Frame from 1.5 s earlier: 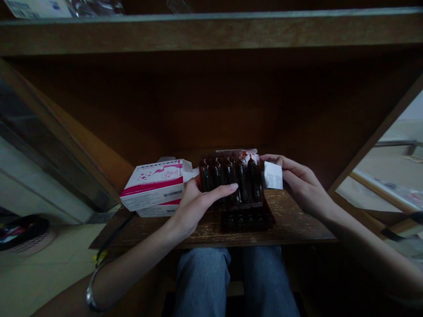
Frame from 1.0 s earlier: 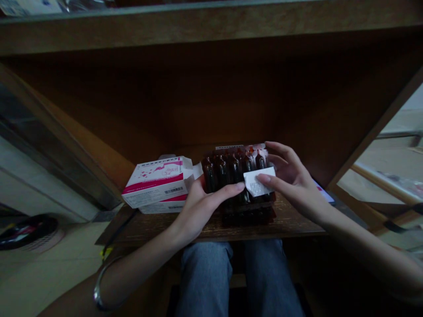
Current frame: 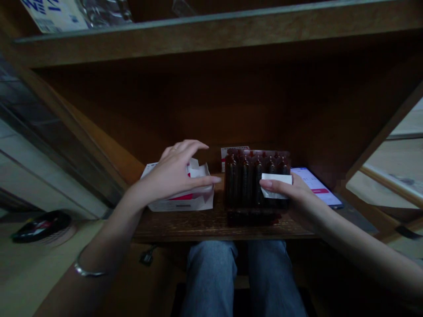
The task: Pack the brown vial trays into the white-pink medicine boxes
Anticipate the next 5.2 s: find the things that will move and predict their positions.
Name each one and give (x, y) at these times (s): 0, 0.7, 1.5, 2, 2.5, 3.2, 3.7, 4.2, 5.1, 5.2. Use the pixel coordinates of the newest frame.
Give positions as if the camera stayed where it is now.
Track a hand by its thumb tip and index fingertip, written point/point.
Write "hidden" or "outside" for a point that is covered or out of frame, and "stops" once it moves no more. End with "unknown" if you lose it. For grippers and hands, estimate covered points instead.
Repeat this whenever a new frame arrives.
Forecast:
brown vial trays: (257, 180) (275, 149) (263, 162) (259, 163) (260, 166) (264, 168) (265, 168) (284, 146) (282, 131) (277, 131)
folded white paper leaflet: (276, 185) (296, 155) (277, 170) (275, 172) (274, 171) (268, 170) (266, 181) (281, 165) (284, 148) (280, 148)
white-pink medicine box: (173, 179) (193, 174) (184, 168) (187, 172) (194, 173) (207, 180) (206, 180) (213, 152) (228, 150) (226, 155)
left hand: (218, 181)/(209, 153) (214, 197)/(215, 150) (221, 187)/(218, 130) (222, 186)/(230, 138) (225, 188)/(237, 140) (238, 197)/(243, 147) (237, 196)/(251, 149) (240, 182)/(205, 110) (224, 160)/(200, 130) (211, 151)/(203, 136)
right hand: (257, 182)/(255, 174) (272, 149)/(274, 146) (252, 164)/(263, 150) (248, 170)/(261, 157) (249, 168)/(260, 154) (246, 170)/(254, 149) (250, 182)/(262, 135) (262, 172)/(281, 130) (273, 152)/(279, 138) (270, 153)/(269, 142)

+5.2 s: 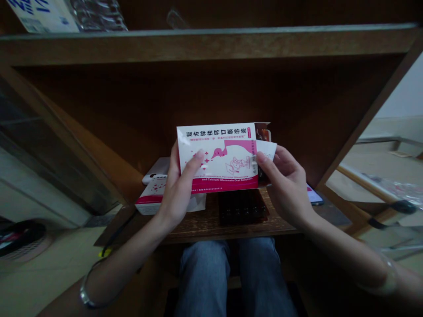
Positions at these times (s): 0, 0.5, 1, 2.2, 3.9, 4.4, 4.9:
white-pink medicine box: (217, 158) (222, 165) (219, 159) (227, 171) (228, 150) stops
left hand: (204, 154)/(196, 140) (199, 155)/(202, 152) (191, 146)/(201, 143) (199, 163)/(206, 157) (222, 142)/(224, 146) unknown
right hand: (257, 155)/(257, 146) (261, 161)/(252, 147) (272, 170)/(254, 149) (268, 161)/(269, 128) (233, 142)/(231, 141) (234, 142)/(232, 142) (240, 141)/(239, 135)

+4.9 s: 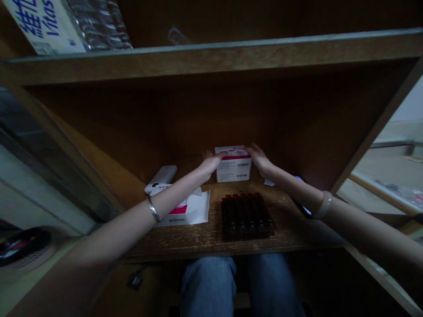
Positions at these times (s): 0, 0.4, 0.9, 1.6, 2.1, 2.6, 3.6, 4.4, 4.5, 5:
brown vial trays: (247, 216) (249, 217) (251, 217) (244, 211) (245, 199) (241, 197) (242, 177) (247, 185) (249, 184) (225, 157)
left hand: (231, 152)/(225, 144) (250, 236)/(249, 204) (247, 238)/(249, 206) (236, 213)/(232, 203) (236, 212)/(222, 186) (239, 209)/(228, 188) (232, 179)/(224, 169) (231, 197)/(244, 170) (235, 202)/(240, 170) (207, 163)/(213, 155)
right hand: (244, 148)/(243, 142) (254, 225)/(243, 198) (255, 242)/(245, 204) (254, 216)/(249, 197) (252, 213)/(252, 191) (249, 210)/(245, 194) (248, 179)/(246, 172) (259, 162)/(247, 162) (270, 154)/(251, 153) (255, 194)/(255, 177)

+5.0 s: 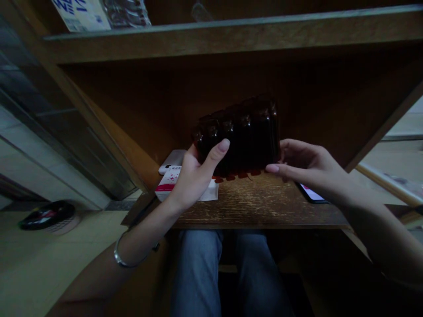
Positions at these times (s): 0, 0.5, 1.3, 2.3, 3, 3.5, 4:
brown vial trays: (238, 138) (237, 153) (270, 145) (264, 172) (235, 138) (254, 164) (273, 154)
left hand: (225, 141)/(227, 136) (221, 137)/(236, 147) (249, 182)/(252, 153) (240, 171)/(256, 142) (237, 147)/(234, 145) (238, 146)/(246, 155) unknown
right hand: (265, 171)/(265, 158) (275, 155)/(269, 124) (258, 167)/(268, 146) (264, 144)/(254, 143) (277, 150)/(255, 151) (275, 157)/(274, 126) (259, 181)/(267, 145)

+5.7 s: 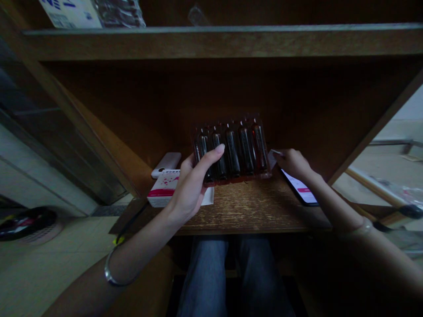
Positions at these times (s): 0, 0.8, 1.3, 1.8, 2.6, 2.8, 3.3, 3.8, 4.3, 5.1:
brown vial trays: (232, 151) (235, 154) (232, 151) (249, 161) (266, 147) (265, 148) (269, 147) (271, 148) (264, 156) (275, 151)
white-pink medicine box: (172, 188) (172, 188) (172, 188) (172, 188) (178, 185) (183, 179) (196, 177) (198, 169) (195, 163) (200, 169)
folded white paper leaflet: hidden (298, 146) (247, 148) (267, 166) (285, 149) (283, 150) (287, 151) (287, 154) (279, 167) (290, 159)
left hand: (223, 147)/(225, 144) (229, 150)/(229, 147) (225, 147)/(228, 144) (245, 167)/(236, 144) (193, 199)/(203, 164) (200, 196)/(210, 160) (214, 198)/(224, 158) (216, 193)/(222, 143) (217, 186)/(217, 135) (218, 190)/(224, 134)

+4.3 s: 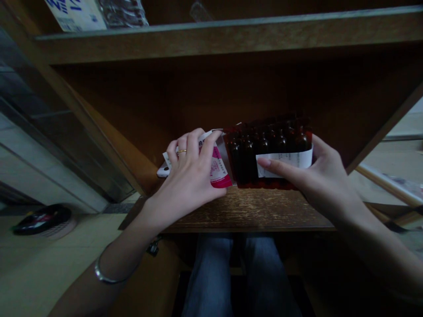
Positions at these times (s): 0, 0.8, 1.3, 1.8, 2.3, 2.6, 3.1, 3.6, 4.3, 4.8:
brown vial trays: (269, 153) (281, 148) (272, 155) (267, 162) (267, 165) (265, 165) (261, 166) (261, 168) (259, 164) (256, 159)
white-pink medicine box: (199, 161) (204, 167) (202, 162) (200, 165) (197, 167) (196, 169) (200, 171) (208, 173) stops
folded white paper leaflet: (284, 164) (296, 156) (286, 166) (280, 171) (279, 171) (279, 166) (274, 166) (265, 172) (261, 173) (258, 167)
left hand: (221, 184)/(221, 132) (223, 188)/(228, 131) (222, 183)/(221, 127) (219, 181)/(225, 130) (219, 183)/(228, 130) (221, 186)/(234, 131) (224, 188)/(238, 137) (233, 189)/(247, 140) (237, 187)/(247, 141) (237, 186)/(246, 140)
right hand: (257, 159)/(274, 146) (269, 149)/(281, 141) (256, 159)/(279, 146) (252, 167)/(270, 143) (253, 168)/(268, 149) (256, 162)/(263, 150) (252, 165)/(255, 153) (246, 169)/(255, 149) (257, 170)/(259, 144) (246, 172)/(256, 154)

